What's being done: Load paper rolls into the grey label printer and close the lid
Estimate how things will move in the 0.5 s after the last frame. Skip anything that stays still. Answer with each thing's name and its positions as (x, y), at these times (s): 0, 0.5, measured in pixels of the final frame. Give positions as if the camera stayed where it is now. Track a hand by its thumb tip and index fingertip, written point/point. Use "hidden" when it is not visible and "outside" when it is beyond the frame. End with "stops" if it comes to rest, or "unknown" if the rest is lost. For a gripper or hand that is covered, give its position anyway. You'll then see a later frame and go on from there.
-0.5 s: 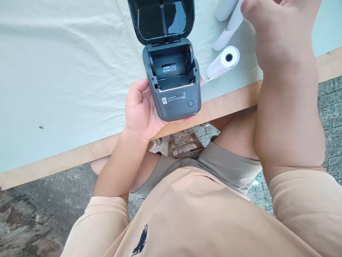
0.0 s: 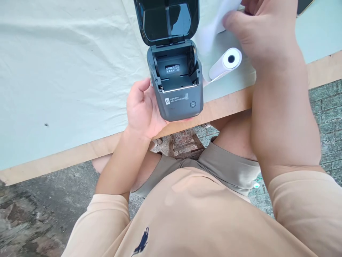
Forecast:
white paper roll with wide black core: (204, 52) (192, 75)
left hand: (150, 73)/(179, 72) (142, 67)/(175, 63)

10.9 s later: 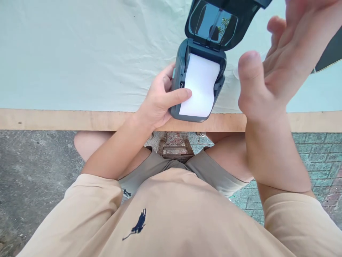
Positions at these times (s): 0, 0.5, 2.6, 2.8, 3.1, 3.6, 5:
grey label printer: (199, 75) (194, 76) (193, 69) (191, 68) (190, 68) (191, 68) (199, 75)
white paper roll with narrow core: (201, 77) (192, 102) (273, 55) (272, 78) (235, 94) stops
white paper roll with wide black core: (281, 51) (281, 51) (281, 51) (281, 51) (281, 51) (335, 12) (200, 76)
left hand: (193, 90)/(194, 68) (186, 76)/(191, 64) (164, 55)/(181, 56) unknown

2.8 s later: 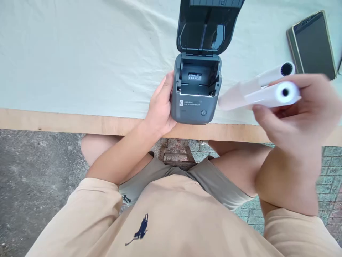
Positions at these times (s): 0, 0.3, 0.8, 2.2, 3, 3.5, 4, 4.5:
grey label printer: (200, 83) (198, 82) (199, 83) (207, 89) (206, 93) (207, 91) (205, 90) (199, 83)
white paper roll with narrow core: (273, 96) (239, 107) stops
white paper roll with wide black core: (277, 74) (277, 74) (322, 50) (208, 91) (202, 117) (202, 112) (209, 97) (321, 47)
right hand: (246, 106)/(255, 91) (267, 102)/(266, 92) (299, 81)/(314, 44) (278, 31)/(257, 7) (209, 101)/(212, 67) (216, 99)/(216, 55) (213, 98)/(211, 90) (295, 61)/(298, 33)

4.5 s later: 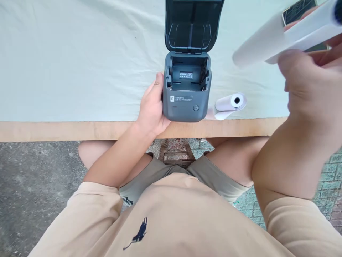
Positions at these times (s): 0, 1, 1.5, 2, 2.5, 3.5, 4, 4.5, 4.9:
grey label printer: (187, 81) (189, 80) (189, 78) (188, 77) (189, 80) (191, 80) (187, 78) (194, 82) (196, 82)
white paper roll with narrow core: (230, 103) (230, 103) (208, 127) (204, 134) (209, 85) (193, 84) (191, 82) (197, 86) (197, 89)
white paper roll with wide black core: (305, 32) (255, 63) stops
left hand: (161, 72)/(181, 72) (163, 70)/(181, 72) (162, 66)/(181, 69) (160, 65)/(174, 57) (167, 66)/(182, 66) (164, 64)/(181, 69) (184, 89)/(179, 70) (191, 100)/(183, 68) (190, 104)/(184, 74)
right hand: (281, 49)/(283, 19) (223, 109)/(222, 79) (194, 135)/(193, 126) (205, 132)/(197, 128) (204, 95)/(189, 75) (190, 87)/(190, 67) (197, 98)/(192, 97) (203, 87)/(202, 74) (201, 86)/(194, 74)

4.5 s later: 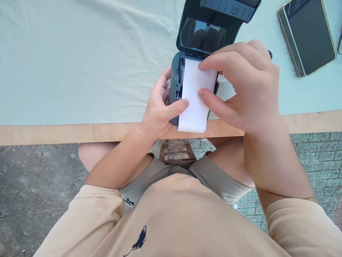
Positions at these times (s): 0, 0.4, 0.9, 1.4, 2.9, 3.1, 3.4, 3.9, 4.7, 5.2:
grey label printer: (193, 82) (195, 83) (194, 83) (193, 86) (192, 79) (192, 79) (192, 80) (191, 83) (189, 79) (184, 80)
white paper roll with narrow core: (197, 86) (196, 88) (195, 88) (187, 119) (196, 84) (196, 85) (196, 87) (196, 95) (269, 70) (264, 76)
left hand: (191, 101)/(182, 68) (189, 105)/(183, 73) (187, 101)/(182, 74) (181, 85)/(186, 75) (167, 66)/(180, 71) (165, 65)/(183, 68) (168, 66)/(184, 71) (170, 71)/(184, 79) (184, 80)/(184, 70) (185, 83)/(174, 57)
right hand: (202, 87)/(201, 74) (201, 86)/(193, 74) (249, 29)/outside (203, 93)/(208, 60) unknown

